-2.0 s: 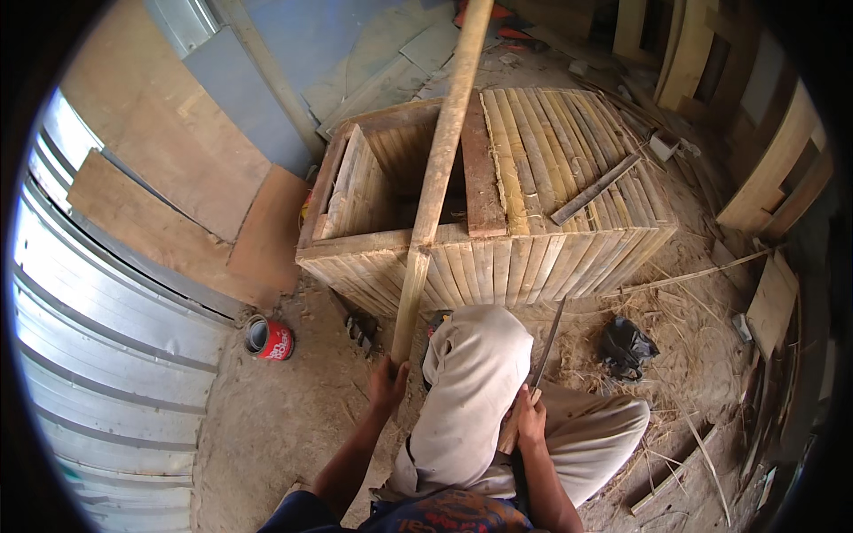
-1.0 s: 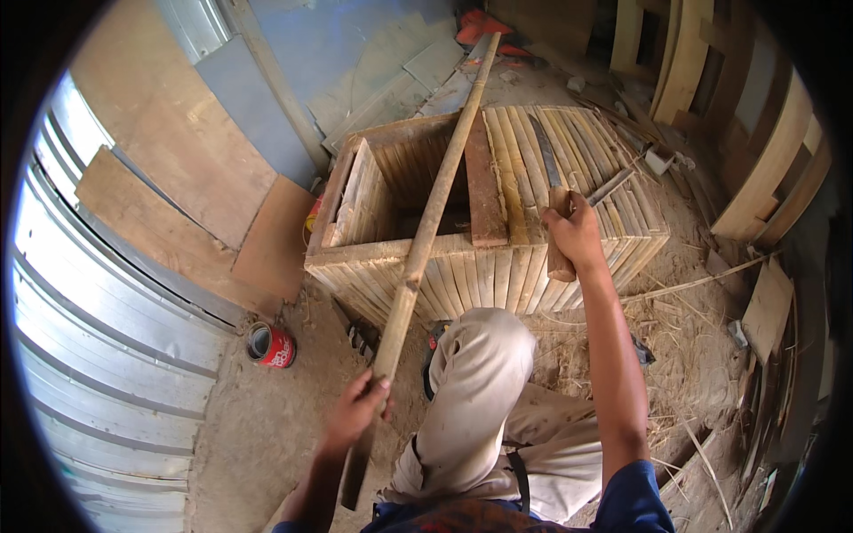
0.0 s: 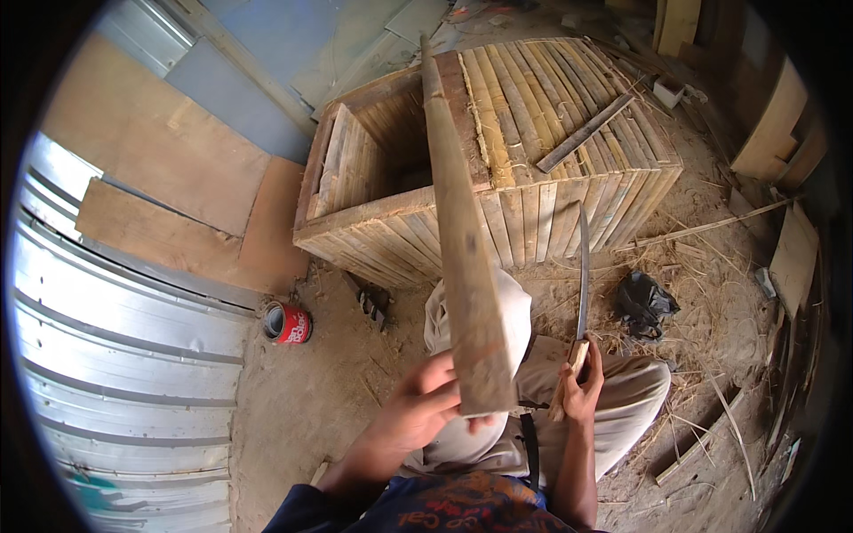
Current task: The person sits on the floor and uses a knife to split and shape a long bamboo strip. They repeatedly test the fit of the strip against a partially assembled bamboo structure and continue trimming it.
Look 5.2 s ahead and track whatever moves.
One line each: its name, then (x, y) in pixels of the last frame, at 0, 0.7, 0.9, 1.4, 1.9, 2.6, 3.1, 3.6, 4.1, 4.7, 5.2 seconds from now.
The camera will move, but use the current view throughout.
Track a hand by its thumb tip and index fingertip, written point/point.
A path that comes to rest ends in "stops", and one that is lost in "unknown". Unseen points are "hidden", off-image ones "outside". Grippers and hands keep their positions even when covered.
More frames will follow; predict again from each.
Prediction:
long bamboo strip: (446, 167) (411, 92) (445, 116) (427, 127) (419, 112) (419, 75) (421, 79) (424, 81) (422, 77) (414, 73) (409, 73)
long knife with wooden handle: (582, 320) (578, 316) (579, 314) (568, 318) (571, 316) (570, 318) (571, 321) (570, 319) (572, 318) (572, 337) (514, 21)
left hand: (457, 382)/(489, 363) (310, 153)/(421, 131) (462, 225)/(487, 188) (461, 289)/(464, 281) (429, 232)/(402, 212) (444, 163)/(433, 157) (431, 130)/(423, 140) (434, 141)/(426, 155) (434, 137)/(426, 148) (470, 137)/(430, 146) (477, 148)/(445, 159)
right hand: (566, 365)/(585, 337) (562, 359)/(579, 333) (562, 358)/(580, 332) (553, 352)/(566, 330) (555, 346)/(566, 327) (554, 345)/(562, 327) (554, 343)/(563, 329) (553, 340)/(562, 329) (555, 340)/(562, 329) (547, 364)/(562, 345) (519, 37)/(524, 20)

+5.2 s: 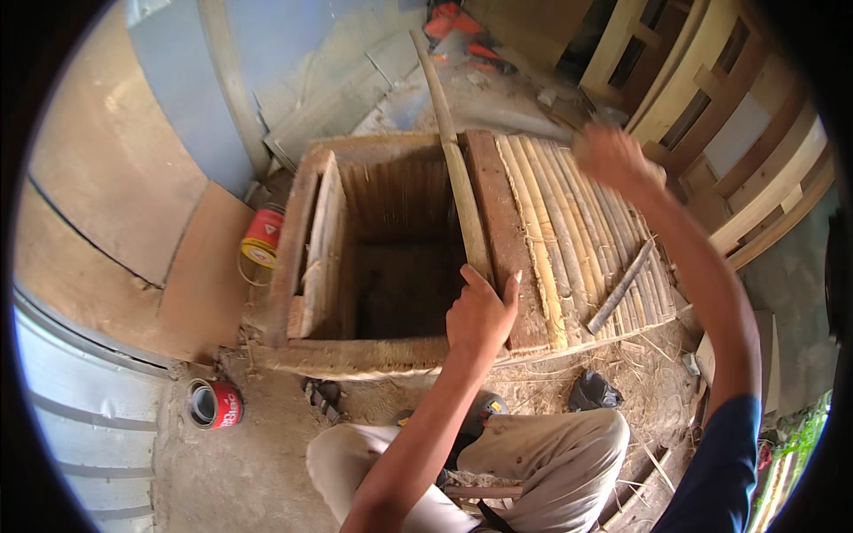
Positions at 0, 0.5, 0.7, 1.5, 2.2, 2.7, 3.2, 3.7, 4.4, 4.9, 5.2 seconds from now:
long bamboo strip: (452, 153) (449, 147) (455, 156) (455, 160) (460, 169) (461, 165) (459, 179) (459, 184) (458, 187) (448, 190) (437, 191)
long knife with wooden handle: (581, 136) (465, 85) (464, 101) (466, 118) (468, 105) (504, 104) (476, 125) (478, 123) (548, 145) (546, 221) (536, 215)
left hand: (518, 281)/(465, 275) (517, 305)/(463, 294) (513, 313)/(466, 307) (499, 307)/(476, 330) (501, 311)/(482, 329) (507, 313)/(488, 331) (502, 319)/(481, 347) (505, 320)/(484, 351) (504, 321)/(483, 349) (494, 317)/(475, 349) (482, 315)/(465, 350)
right hand: (581, 157)/(590, 138) (485, 85)/(481, 70) (495, 96)/(489, 86) (487, 120)/(493, 112) (475, 103)/(501, 101) (517, 97)/(525, 116) (482, 124)/(468, 134) (482, 119)/(472, 126) (546, 147)/(545, 165) (541, 233)/(563, 239) (531, 229)/(553, 230)

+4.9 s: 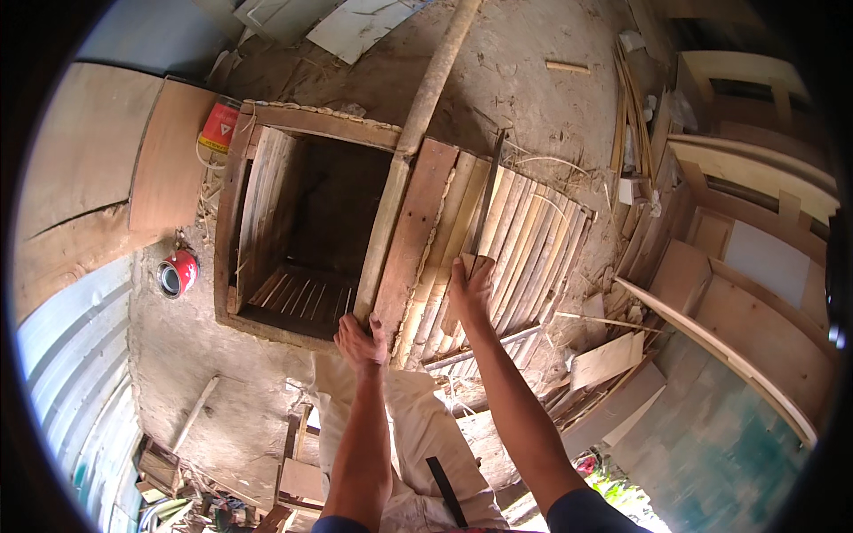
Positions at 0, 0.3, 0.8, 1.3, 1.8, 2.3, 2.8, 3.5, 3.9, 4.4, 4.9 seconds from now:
long bamboo strip: (407, 149) (393, 149) (380, 149) (384, 160) (393, 161) (390, 166) (380, 181) (379, 201) (385, 172) (381, 158) (388, 151)
long knife with wooden handle: (477, 240) (470, 232) (460, 229) (464, 229) (475, 227) (482, 229) (484, 229) (490, 232) (447, 333) outside (385, 371)
left hand: (376, 313)/(358, 322) (368, 309)/(351, 319) (353, 305)/(342, 316) (350, 335)/(332, 347) (350, 309)/(336, 313) (371, 296)/(362, 283) (353, 307)/(342, 300) (360, 297)/(353, 292) (360, 295)/(350, 291) (357, 294)/(341, 280) (363, 300)/(353, 282)
right hand: (455, 262)/(485, 259) (448, 254)/(480, 249) (446, 251)/(473, 248) (450, 247)/(471, 245) (452, 248)/(469, 245) (459, 245)/(470, 245) (462, 245)/(472, 246) (465, 245)/(473, 247) (421, 357)/(436, 347) outside/(390, 510) (371, 405)/(390, 393)

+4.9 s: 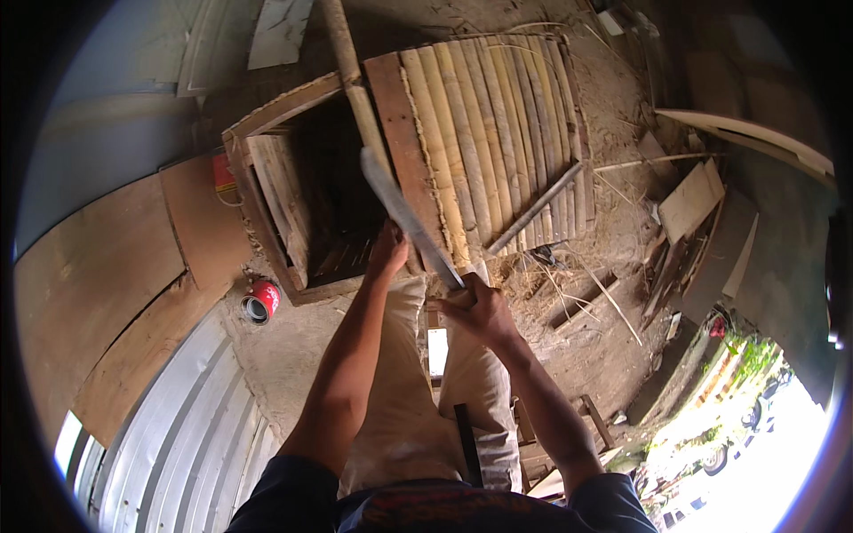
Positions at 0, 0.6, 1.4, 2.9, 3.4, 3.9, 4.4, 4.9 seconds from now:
long bamboo strip: (357, 96) (360, 98) (358, 92) (365, 88) (368, 114) (366, 131) (369, 133) (371, 124)
long knife with wooden handle: (443, 266) (426, 164) (335, 175) (347, 180) (453, 104) (483, 167) (493, 210) (465, 204)
left hand: (409, 223)/(396, 215) (407, 228)/(377, 197) (409, 233)/(378, 202) (410, 184)/(399, 195) (370, 178)/(389, 195) (369, 161)/(384, 182) (385, 155)/(380, 179) (388, 161)/(389, 185)
right hand: (441, 305)/(459, 288) (413, 188)/(425, 186) (364, 176)/(352, 159) (372, 174)/(366, 163) (434, 132)/(450, 131) (461, 186)/(478, 190) (472, 227)/(483, 230) (444, 227)/(462, 220)

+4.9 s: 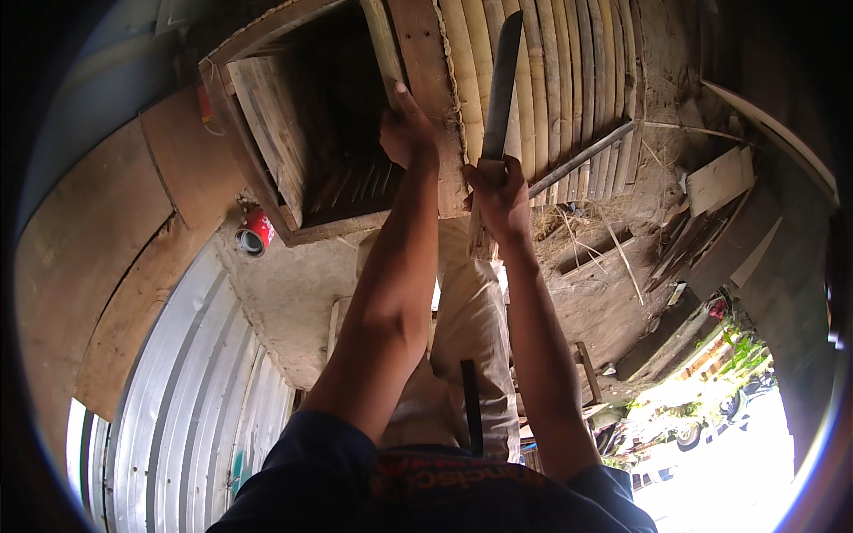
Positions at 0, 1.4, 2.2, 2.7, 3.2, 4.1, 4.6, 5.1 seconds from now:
long bamboo strip: (382, 40) (387, 49) (393, 24) (388, 3) outside outside (384, 0) outside
long knife with wooden handle: (494, 144) (488, 166) (477, 47) outside outside outside outside (575, 231)
left hand: (402, 85)/(402, 111) (401, 82)/(408, 110) (413, 92)/(409, 118) (414, 98)/(405, 119) (420, 100)/(409, 119) (418, 98)/(417, 120) (415, 97)/(414, 119) (412, 92)/(409, 115)
right hand: (467, 168)/(487, 161) (465, 193)/(484, 183) (459, 85)/(476, 83) (500, 11)/(521, 8) outside outside outside (550, 254)/(548, 260)

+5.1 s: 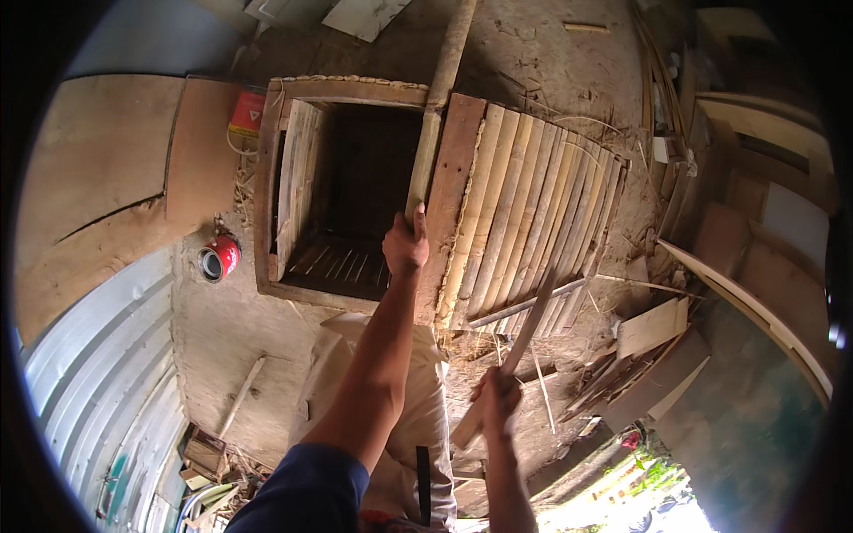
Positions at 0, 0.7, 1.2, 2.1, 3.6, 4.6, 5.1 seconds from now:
long bamboo strip: (433, 113) (416, 108) (413, 113) (443, 134) (453, 228) (462, 209) (466, 220)
long knife with wooden handle: (514, 357) (501, 364) (491, 354) (470, 374) (455, 366) stops
left hand: (422, 207)/(408, 223) (384, 191)/(396, 232) (379, 194)/(410, 234) (369, 233)/(373, 268) (378, 239)/(376, 219) (370, 229)/(384, 218) (400, 243)/(370, 232)
right hand: (489, 372)/(486, 376) (477, 375)/(479, 369) (467, 369)/(468, 365) (452, 383)/(454, 379) (439, 379)/(444, 373) stops

